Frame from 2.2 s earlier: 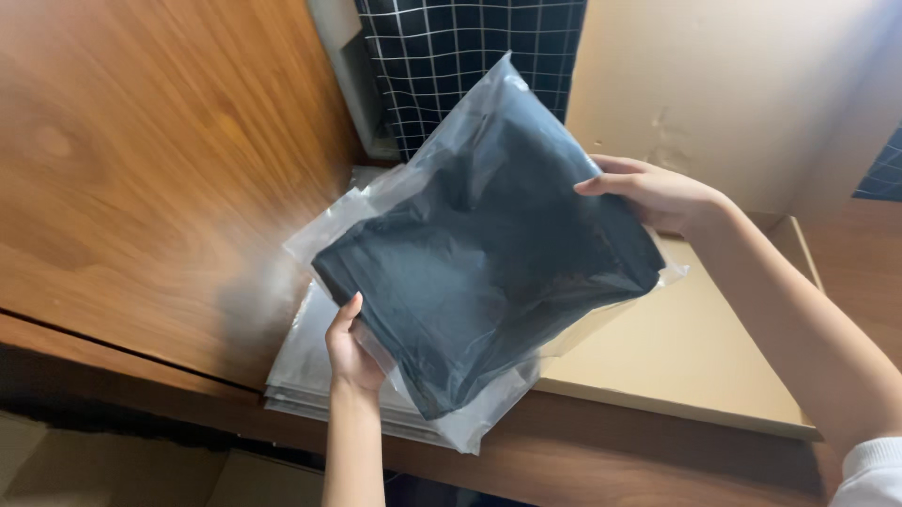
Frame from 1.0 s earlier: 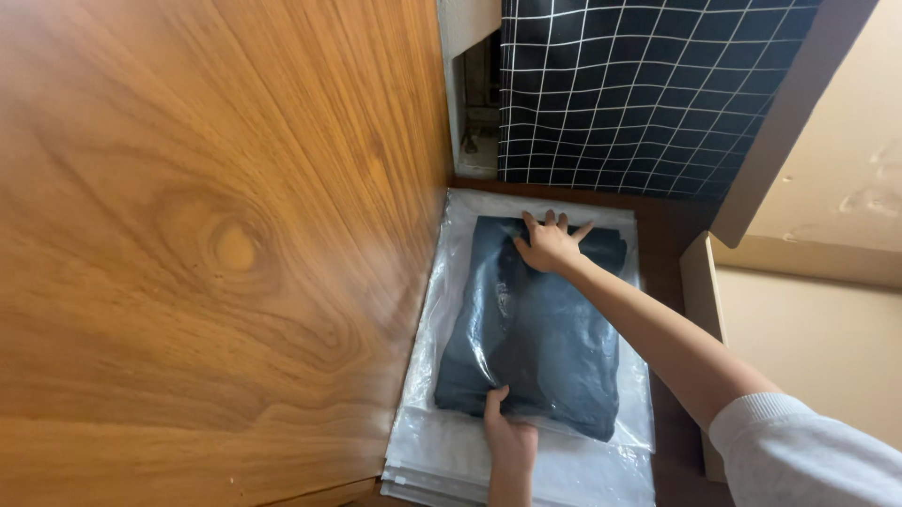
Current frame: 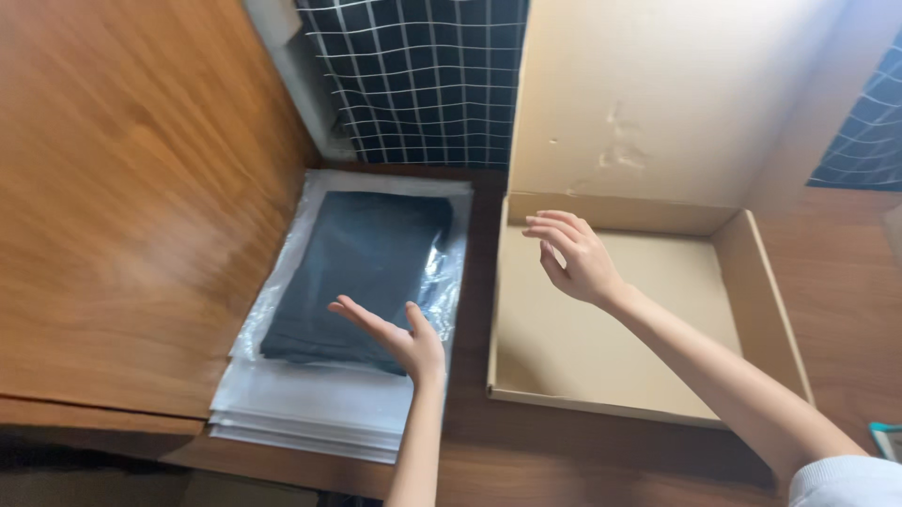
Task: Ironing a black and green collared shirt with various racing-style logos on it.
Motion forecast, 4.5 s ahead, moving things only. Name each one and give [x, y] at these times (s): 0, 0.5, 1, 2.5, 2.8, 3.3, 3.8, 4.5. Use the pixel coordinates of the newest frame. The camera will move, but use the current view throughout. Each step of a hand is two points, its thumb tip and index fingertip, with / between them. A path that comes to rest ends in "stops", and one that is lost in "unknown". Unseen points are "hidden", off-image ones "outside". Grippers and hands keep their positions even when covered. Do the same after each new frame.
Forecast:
brown cardboard mailer box: [641, 225] [641, 225] [617, 224] [676, 290] [663, 312] [641, 319] [626, 323] [622, 311]
left hand: [406, 306]/[338, 297] [532, 236]/[481, 201] [548, 210]/[503, 176] [564, 261]/[541, 226] [540, 311]/[498, 251] [490, 356]/[497, 324] [479, 400]/[490, 376] [487, 398]/[489, 375]
right hand: [544, 243]/[528, 235] [777, 222]/[851, 179] [746, 224]/[802, 189] outside outside outside [853, 502]/[831, 469] [835, 485]/[813, 457]

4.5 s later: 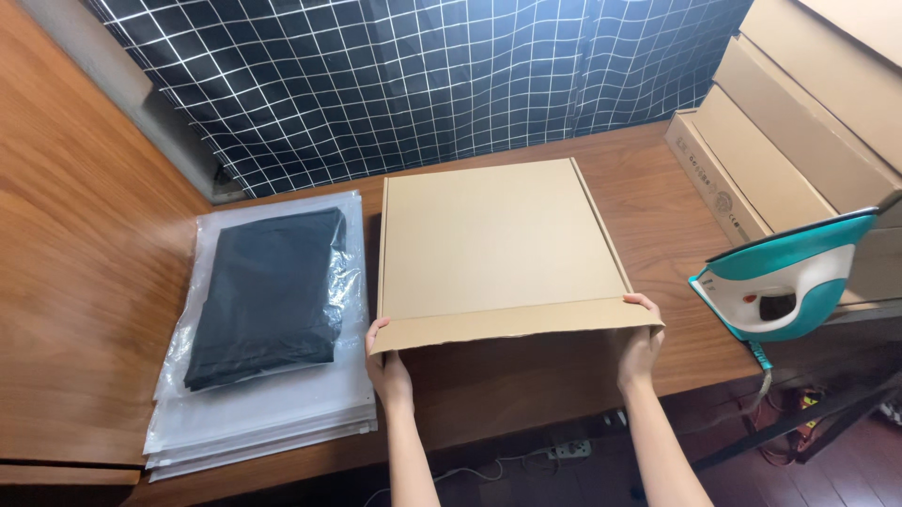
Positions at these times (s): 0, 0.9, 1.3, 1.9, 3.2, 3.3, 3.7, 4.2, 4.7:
brown cardboard mailer box: [499, 253] [524, 248] [526, 252] [524, 260] [500, 280] [502, 286] [510, 307] [535, 394] [485, 459]
left hand: [392, 340]/[390, 321] [367, 318]/[380, 332] [382, 320]/[342, 290] [397, 323]/[337, 290] [395, 361]/[380, 350] [394, 370]/[379, 359] [395, 398]/[379, 392] outside/[390, 503] outside
right hand: [641, 310]/[629, 299] [713, 251]/[697, 217] [707, 257]/[720, 217] [674, 272]/[707, 219] [626, 330]/[640, 323] [630, 341]/[647, 336] [643, 376]/[669, 370] [696, 493]/[689, 482] outside

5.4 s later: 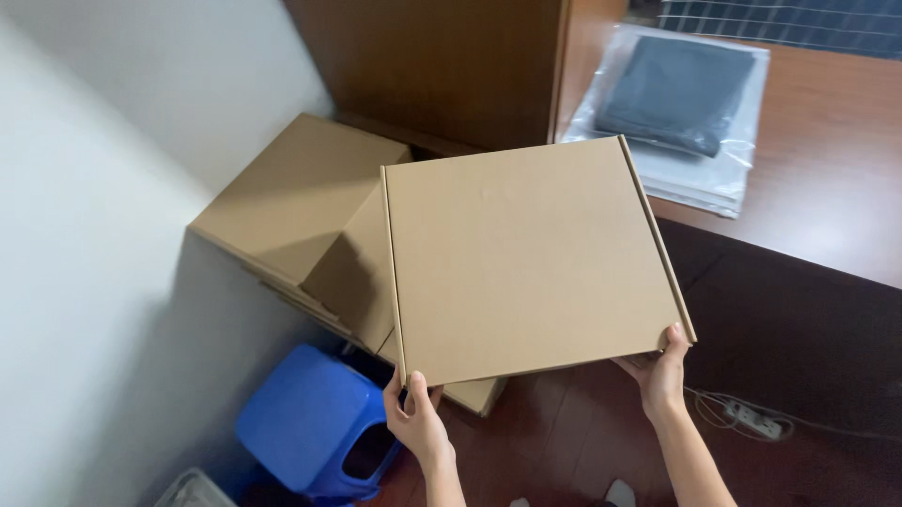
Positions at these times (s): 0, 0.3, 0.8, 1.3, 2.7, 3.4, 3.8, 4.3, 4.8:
clear zip bag with folded black garment: [676, 93] [676, 93] [676, 93] [676, 93] [676, 93] [676, 93] [676, 93] [676, 93] [690, 121]
brown cardboard mailer box: [524, 256] [430, 258] [371, 236] [383, 243] [302, 230] [327, 186] stops
left hand: [414, 377]/[402, 368] [338, 405]/[326, 400] [334, 361]/[327, 367] [319, 344]/[302, 352] [329, 313]/[279, 337] [360, 277]/[350, 271] [513, 202]/[519, 205] [651, 188]/[646, 188] [681, 177]/[685, 177]
right hand: [676, 327]/[653, 315] [562, 285]/[550, 282] [480, 194]/[476, 200] [482, 213]/[486, 210] [391, 188]/[404, 172] [473, 199]/[465, 217] [627, 177]/[622, 199] [805, 191]/[790, 189] [781, 188]/[773, 178]

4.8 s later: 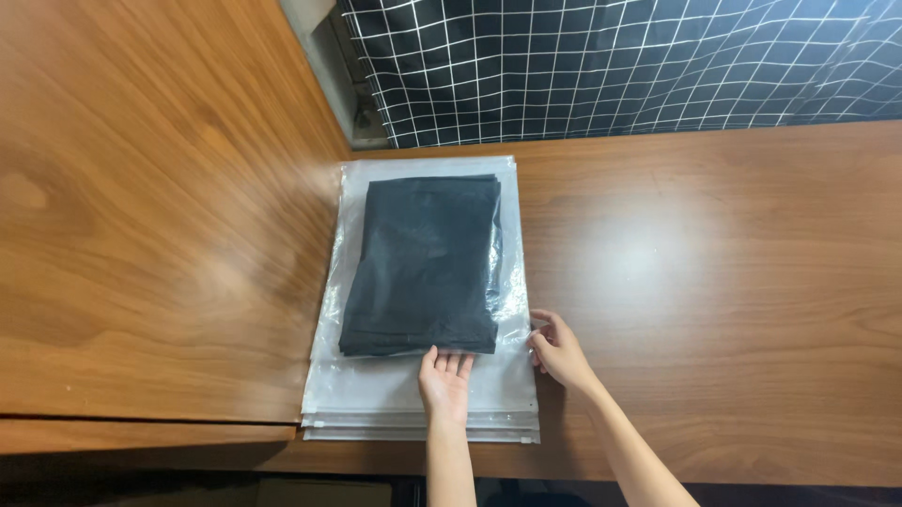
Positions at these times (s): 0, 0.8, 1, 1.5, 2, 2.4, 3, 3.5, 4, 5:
clear zip bag with folded black garment: [424, 263] [429, 254] [430, 254] [436, 259] [433, 270] [436, 285] stops
left hand: [434, 349]/[441, 340] [429, 309]/[436, 300] [438, 320]/[426, 301] [437, 338]/[430, 322] [448, 379]/[432, 356] [457, 422]/[438, 390] [319, 456]/[332, 452] [337, 444]/[343, 449] [337, 441]/[344, 440] [328, 433]/[332, 432]
right hand: [538, 338]/[530, 315] [502, 335]/[505, 291] [508, 316]/[485, 327] [528, 317]/[504, 331] [557, 364]/[502, 358] [492, 398]/[464, 392] [489, 405]/[477, 412] [340, 454]/[337, 456] [333, 448]/[341, 448] [386, 438]/[389, 443]

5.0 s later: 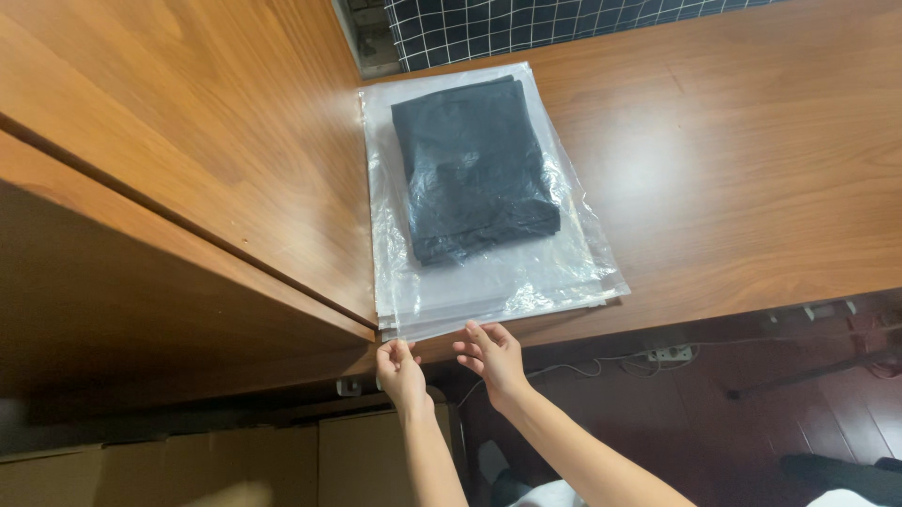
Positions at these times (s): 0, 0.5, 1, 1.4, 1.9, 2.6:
left hand: [400, 341]/[402, 340] [396, 342]/[397, 340] [394, 340]/[394, 338] [392, 341]/[392, 339] [392, 341]/[392, 339] [472, 315]/[463, 314]
right hand: [467, 323]/[468, 330] [504, 313]/[502, 320] [539, 305]/[538, 313] [570, 298]/[569, 306] [605, 290]/[603, 298] [609, 286]/[616, 275]

